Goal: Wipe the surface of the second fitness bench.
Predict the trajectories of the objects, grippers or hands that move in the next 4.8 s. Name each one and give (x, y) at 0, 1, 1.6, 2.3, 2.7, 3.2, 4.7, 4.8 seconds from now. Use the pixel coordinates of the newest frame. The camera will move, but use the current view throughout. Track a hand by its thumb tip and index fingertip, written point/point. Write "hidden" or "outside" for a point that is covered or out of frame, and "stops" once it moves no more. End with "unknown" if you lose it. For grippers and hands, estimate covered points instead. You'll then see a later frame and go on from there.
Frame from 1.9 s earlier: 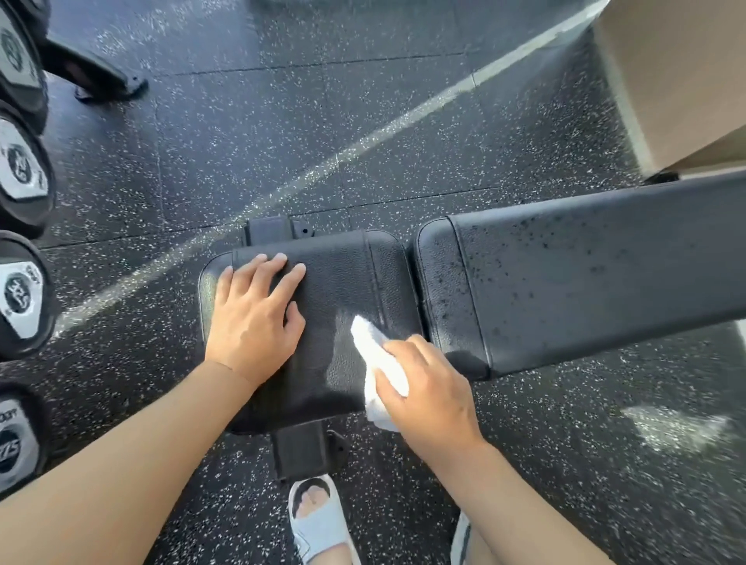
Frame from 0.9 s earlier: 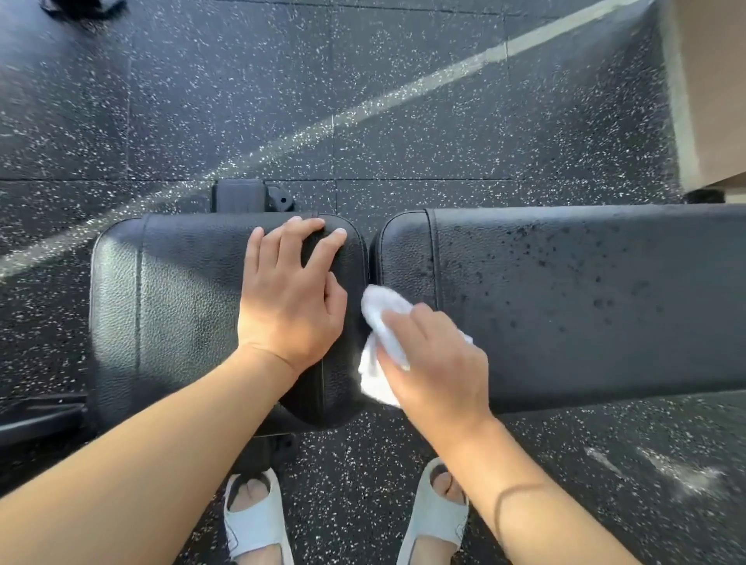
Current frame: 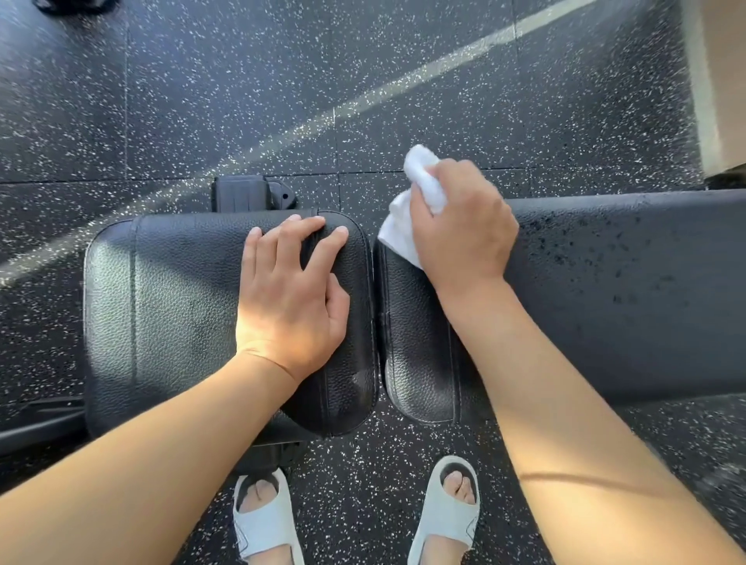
white cleaning cloth: (414, 207) (416, 266) (450, 197) (423, 218) (471, 292) (454, 371) (560, 170) (547, 170)
left hand: (327, 276)/(332, 230) (328, 275)/(332, 230) (327, 274)/(330, 229) (328, 276)/(331, 230) (330, 276)/(332, 231) (400, 304)/(417, 259) (472, 255)/(471, 214) (473, 255)/(471, 214)
right hand: (424, 187)/(438, 187) (423, 258)/(432, 247) (457, 178)/(473, 184) (439, 207)/(452, 209) (478, 283)/(490, 277) (473, 373)/(480, 363) (576, 160)/(583, 160) (563, 157)/(568, 159)

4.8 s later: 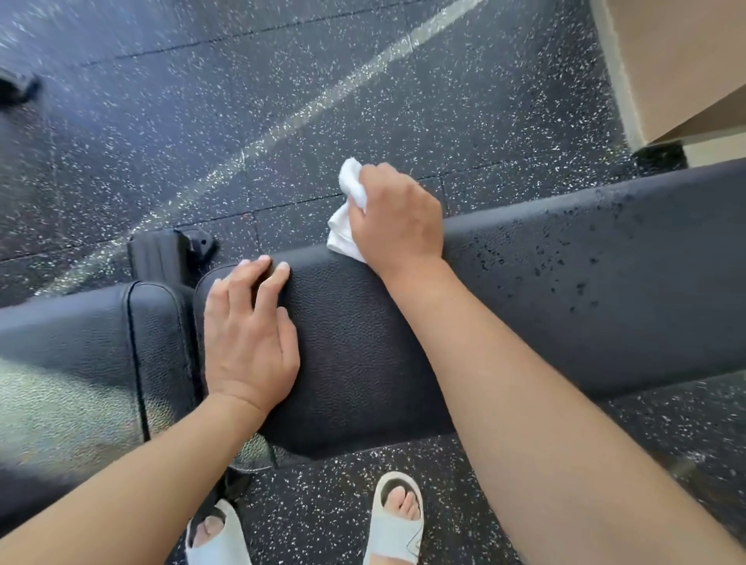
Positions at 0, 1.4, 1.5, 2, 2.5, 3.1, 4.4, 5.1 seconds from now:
white cleaning cloth: (349, 211) (237, 408) (209, 413) (392, 375) (367, 406) (442, 236) (548, 212) (567, 266)
left hand: (277, 306)/(275, 266) (171, 382)/(199, 337) (158, 389)/(189, 344) (193, 391)/(206, 345) (293, 359)/(310, 315) (394, 308)/(378, 271) (391, 307)/(371, 270) (390, 308)/(370, 270)
right hand: (360, 196)/(367, 197) (251, 417)/(245, 402) (227, 431)/(229, 412) (397, 372)/(405, 356) (386, 393)/(384, 396) (447, 225)/(464, 227) (556, 199)/(570, 205) (577, 258)/(582, 256)

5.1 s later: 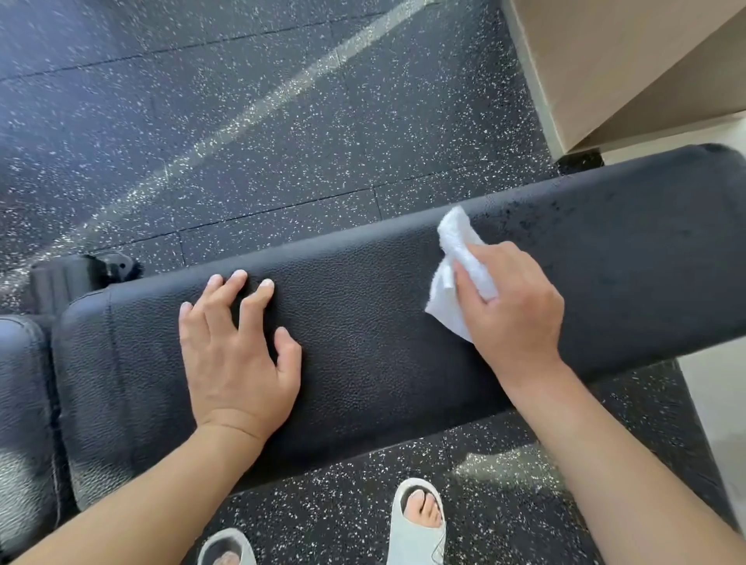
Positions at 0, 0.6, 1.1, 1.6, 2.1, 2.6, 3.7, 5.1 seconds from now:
white cleaning cloth: (457, 273) (431, 325) (300, 363) (351, 348) (483, 250) (370, 318) (299, 318) (437, 215)
left hand: (277, 327)/(258, 288) (277, 328)/(258, 287) (262, 327)/(257, 288) (266, 327)/(258, 287) (272, 328)/(260, 287) (267, 325)/(257, 287) (267, 331)/(259, 291) (417, 272)/(405, 235)
right hand: (463, 264)/(472, 262) (441, 326)/(451, 314) (297, 368)/(311, 356) (357, 349)/(366, 326) (492, 251)/(501, 244) (381, 314)/(380, 302) (304, 315)/(315, 299) (441, 211)/(452, 189)

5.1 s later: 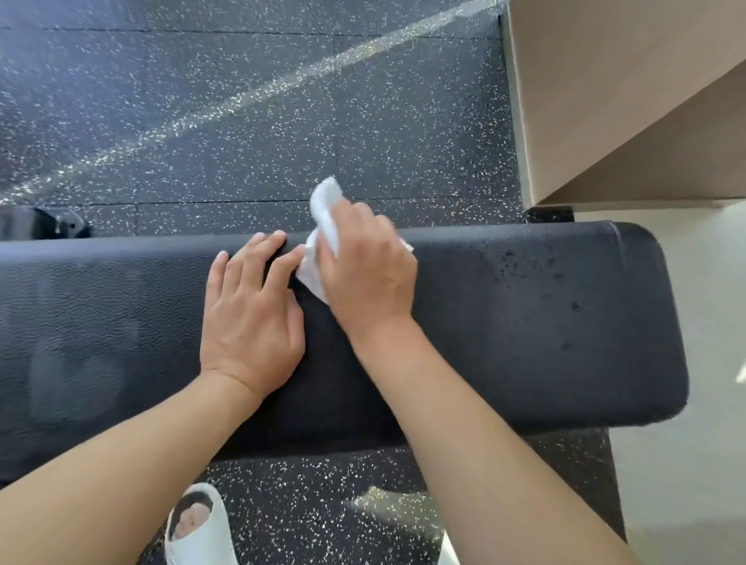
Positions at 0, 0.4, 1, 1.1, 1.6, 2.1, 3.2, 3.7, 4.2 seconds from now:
white cleaning cloth: (323, 238) (466, 224) (468, 217) (483, 218) (373, 231) (320, 339) (453, 381) (497, 397) (310, 400)
right hand: (327, 235)/(344, 215) (476, 219)/(483, 219) (472, 209)/(481, 215) (494, 203)/(501, 212) (381, 228)/(393, 225) (331, 342)/(336, 333) (457, 384)/(462, 371) (507, 403)/(512, 382) (310, 401)/(320, 383)

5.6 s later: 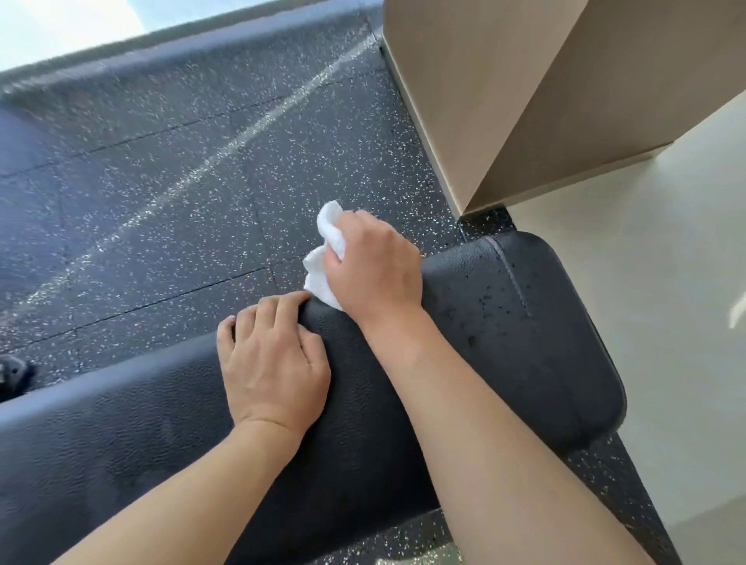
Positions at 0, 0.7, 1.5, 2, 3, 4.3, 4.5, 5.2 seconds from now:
white cleaning cloth: (328, 255) (371, 269) (387, 293) (432, 354) (349, 285) (540, 413) (521, 309) (535, 355)
right hand: (333, 242)/(338, 234) (378, 260)/(390, 261) (392, 286)/(406, 280) (435, 351)/(437, 332) (353, 277)/(366, 272) (546, 408)/(532, 383) (525, 303)/(525, 292) (545, 354)/(539, 335)

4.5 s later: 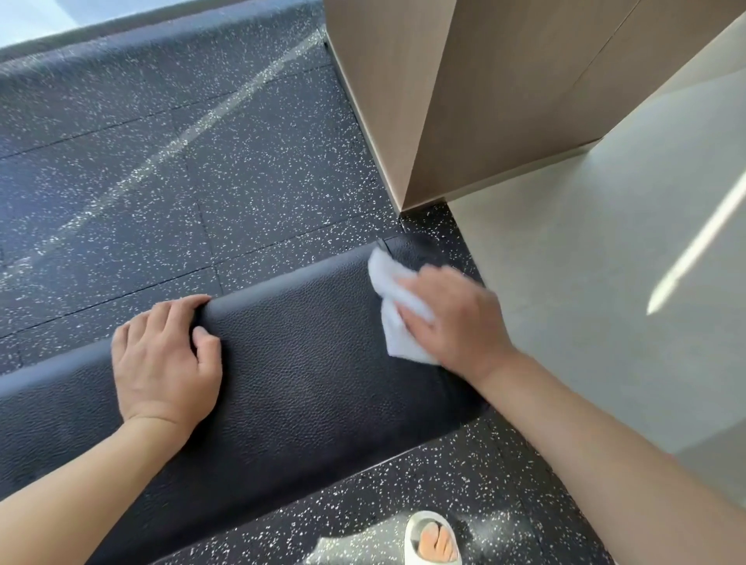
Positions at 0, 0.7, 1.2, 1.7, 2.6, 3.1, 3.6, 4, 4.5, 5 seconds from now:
white cleaning cloth: (400, 305) (412, 347) (279, 281) outside outside outside outside outside (246, 290) (221, 300)
left hand: (200, 331)/(200, 306) (198, 331)/(197, 307) (96, 389)/(90, 347) outside outside outside outside outside (103, 373)/(107, 341) (102, 373)/(103, 344)
right hand: (401, 299)/(406, 289) (421, 346)/(417, 328) (277, 256)/(297, 267) (7, 368)/(3, 375) outside outside outside outside (211, 280)/(250, 291) (190, 293)/(219, 301)

